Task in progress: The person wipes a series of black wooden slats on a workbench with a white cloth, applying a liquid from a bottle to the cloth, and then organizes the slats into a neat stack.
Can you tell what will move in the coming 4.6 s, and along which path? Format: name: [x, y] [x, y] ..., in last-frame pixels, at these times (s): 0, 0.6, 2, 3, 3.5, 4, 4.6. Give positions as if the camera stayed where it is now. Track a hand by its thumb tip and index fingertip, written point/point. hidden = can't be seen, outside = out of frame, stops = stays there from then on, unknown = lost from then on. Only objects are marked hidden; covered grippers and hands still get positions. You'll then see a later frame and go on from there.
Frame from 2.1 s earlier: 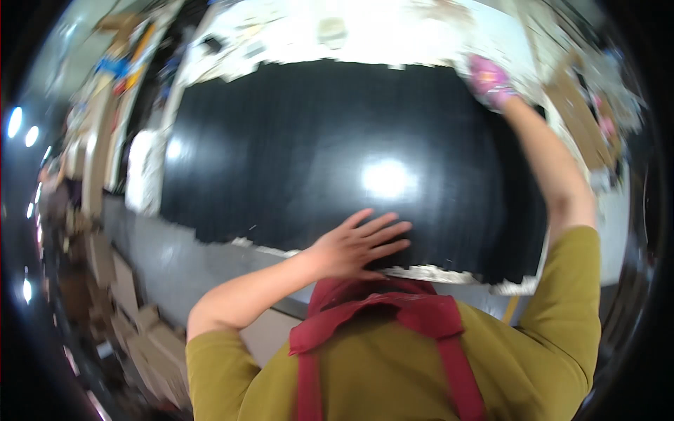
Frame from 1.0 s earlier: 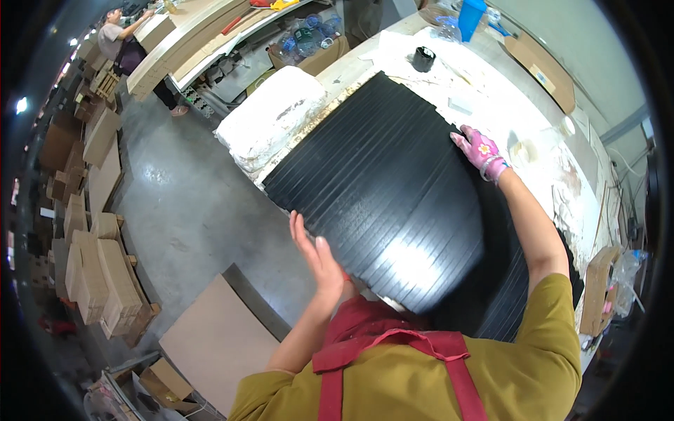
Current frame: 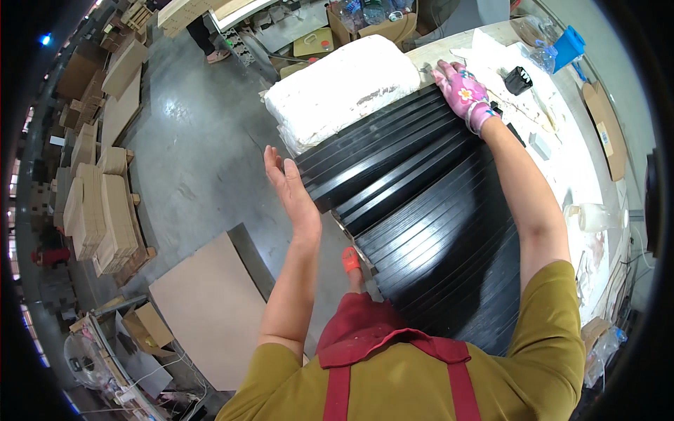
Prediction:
row of black wooden slats: [427, 216] [434, 208] [416, 206] [430, 211] [431, 213] [428, 207] [415, 210]
left hand: [284, 160]/[268, 147] [322, 251]/[305, 222] [332, 236]/[304, 210] [372, 267]/[339, 243] [377, 259]/[327, 233] [312, 193]/[284, 180] [297, 171]/[285, 159]
right hand: [434, 74]/[441, 63] [492, 98]/[494, 97] [470, 94]/[477, 90] [497, 123]/[504, 118] [495, 108]/[503, 102] [475, 86]/[481, 74] [438, 70]/[443, 58]

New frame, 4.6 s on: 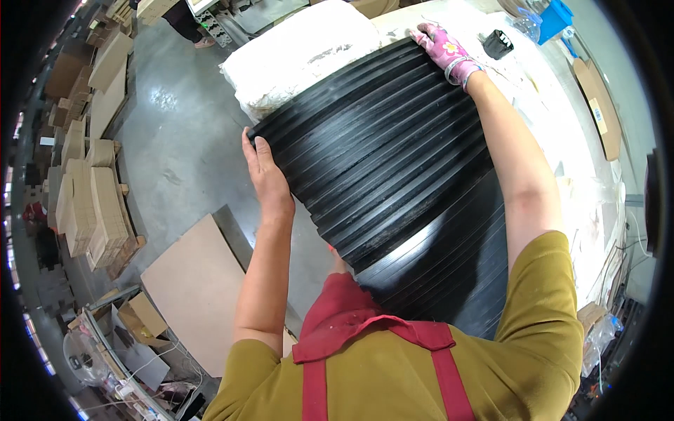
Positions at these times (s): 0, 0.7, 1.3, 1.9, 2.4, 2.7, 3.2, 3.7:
row of black wooden slats: [390, 179] [430, 203] [451, 227] [470, 256] [462, 251] [448, 237] [456, 241] [502, 327]
left hand: [256, 137]/[248, 127] [288, 240]/[272, 217] [376, 295]/[365, 265] [360, 285]/[343, 256] [386, 322]/[394, 292] [391, 327]/[393, 295] [400, 328]/[401, 296] [408, 331]/[427, 304]
right hand: [411, 33]/[419, 24] [521, 105]/[529, 97] [508, 147]/[512, 144] [485, 137]/[489, 122] [530, 183]/[534, 178] [525, 181]/[527, 179] [519, 156]/[533, 138] [543, 359]/[554, 348]

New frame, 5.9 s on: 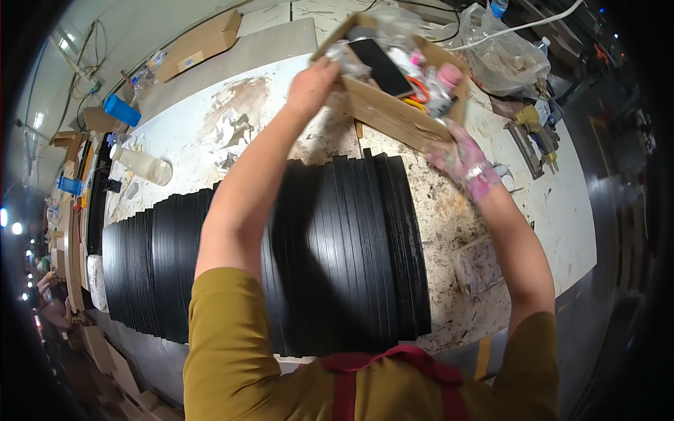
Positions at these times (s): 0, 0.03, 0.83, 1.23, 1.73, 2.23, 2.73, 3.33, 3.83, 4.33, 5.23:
row of black wooden slats: [276, 258] [276, 258] [276, 258] [276, 258] [276, 258] [276, 258] [276, 258] [276, 258] [222, 245] [225, 251] [247, 255]
open cardboard box of supplies: [392, 84] [383, 80] [293, 74] stops
plastic-wrapped white block: [480, 265] [480, 265] [498, 256] [495, 252] stops
small round white container: [501, 179] [501, 179] [501, 179] [501, 179] [501, 179] [484, 170] [424, 111] [416, 116] stops
left hand: [339, 82]/[339, 74] [329, 85]/[328, 76] [253, 105]/[238, 82] [215, 244]/[210, 227] [181, 322]/[180, 314] [202, 327]/[201, 319] [205, 344]/[192, 337] [180, 327]/[166, 323] [193, 325]/[173, 318] [183, 325]/[162, 318] [244, 352]/[217, 333]
right hand: [452, 120]/[441, 126] [442, 114]/[432, 120] [482, 265]/[486, 244] [457, 284]/[481, 256] [495, 205]/[524, 162] [488, 188]/[482, 144] [424, 115]/[405, 79] [189, 210]/[182, 189] [160, 205]/[168, 194] [156, 207]/[157, 189] [199, 194]/[202, 178]

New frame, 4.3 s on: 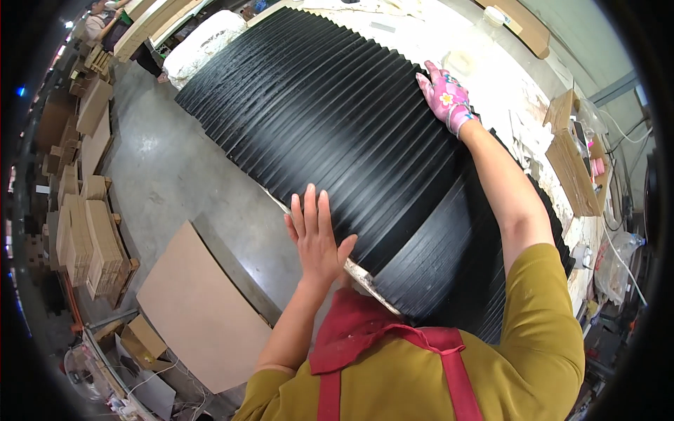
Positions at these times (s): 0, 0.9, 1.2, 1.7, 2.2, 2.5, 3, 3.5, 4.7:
row of black wooden slats: [374, 163] [384, 185] [395, 181] [400, 189] [400, 190] [410, 197] [417, 204] [441, 226] [486, 265]
left hand: [352, 231]/[319, 193] [398, 312]/[392, 275] [384, 293]/[366, 262] [400, 323]/[412, 299] [392, 303]/[400, 281] [416, 346]/[429, 317] [417, 342]/[437, 324] [422, 349]/[445, 331] [538, 318]/[541, 316]
right hand: [418, 77]/[429, 65] [486, 139]/[490, 126] [476, 117]/[483, 104] [503, 161]/[505, 151] [494, 146]/[504, 129] [538, 184]/[541, 169] [524, 197]/[527, 189] [558, 234]/[566, 213] [535, 340]/[546, 328]

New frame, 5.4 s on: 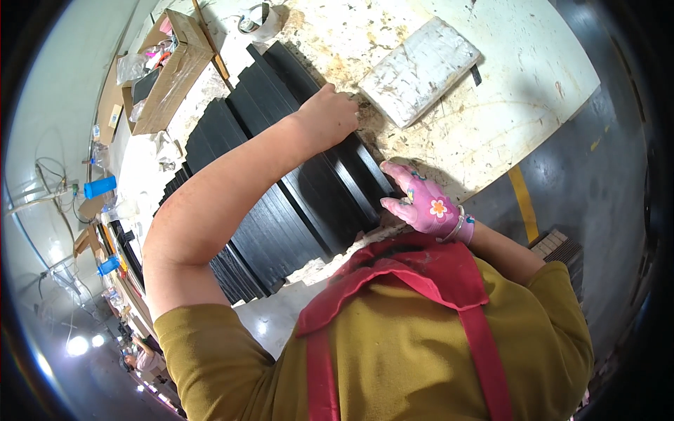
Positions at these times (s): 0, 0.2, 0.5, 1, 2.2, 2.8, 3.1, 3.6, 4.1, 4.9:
row of black wooden slats: [269, 184] [263, 183] [252, 183] [249, 183] [240, 193] [231, 193] [239, 193] [249, 208] [249, 208] [258, 214]
left hand: [333, 128]/[342, 128] [332, 125]/[345, 123] [333, 122]/[341, 118] [304, 56]/[282, 52] [278, 68]/[248, 56] [339, 176]/[325, 137] [379, 190]/[361, 147] [309, 193]/[285, 167] [283, 266]/[255, 267] [325, 260]/[287, 259]
right hand: [387, 204]/[386, 168] [383, 203]/[386, 162] [373, 189]/[377, 157] [361, 203]/[364, 164] [358, 209]/[362, 152] [353, 169]/[359, 139] [367, 141]/[365, 119] [369, 154]/[372, 121] [205, 165]/[189, 149] [201, 162]/[198, 151]

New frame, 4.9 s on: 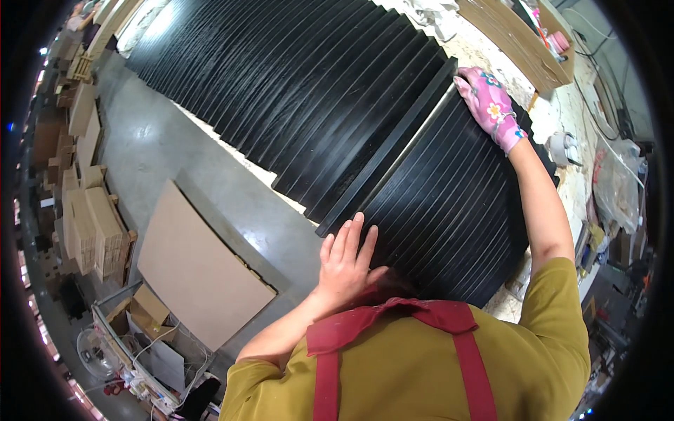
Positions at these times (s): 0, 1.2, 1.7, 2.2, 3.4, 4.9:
row of black wooden slats: [353, 132] [375, 130] [374, 130] [374, 138] [389, 144] [398, 146]
left hand: [378, 266]/[371, 229] [391, 265]/[380, 230] [387, 257]/[392, 234] [415, 278]/[424, 247] [467, 250]/[481, 226] [456, 284]/[472, 252]
right hand: [458, 84]/[461, 75] [514, 85]/[521, 74] [468, 85]/[476, 68] [511, 119]/[519, 104] [534, 204]/[554, 194] [519, 146]/[530, 125]

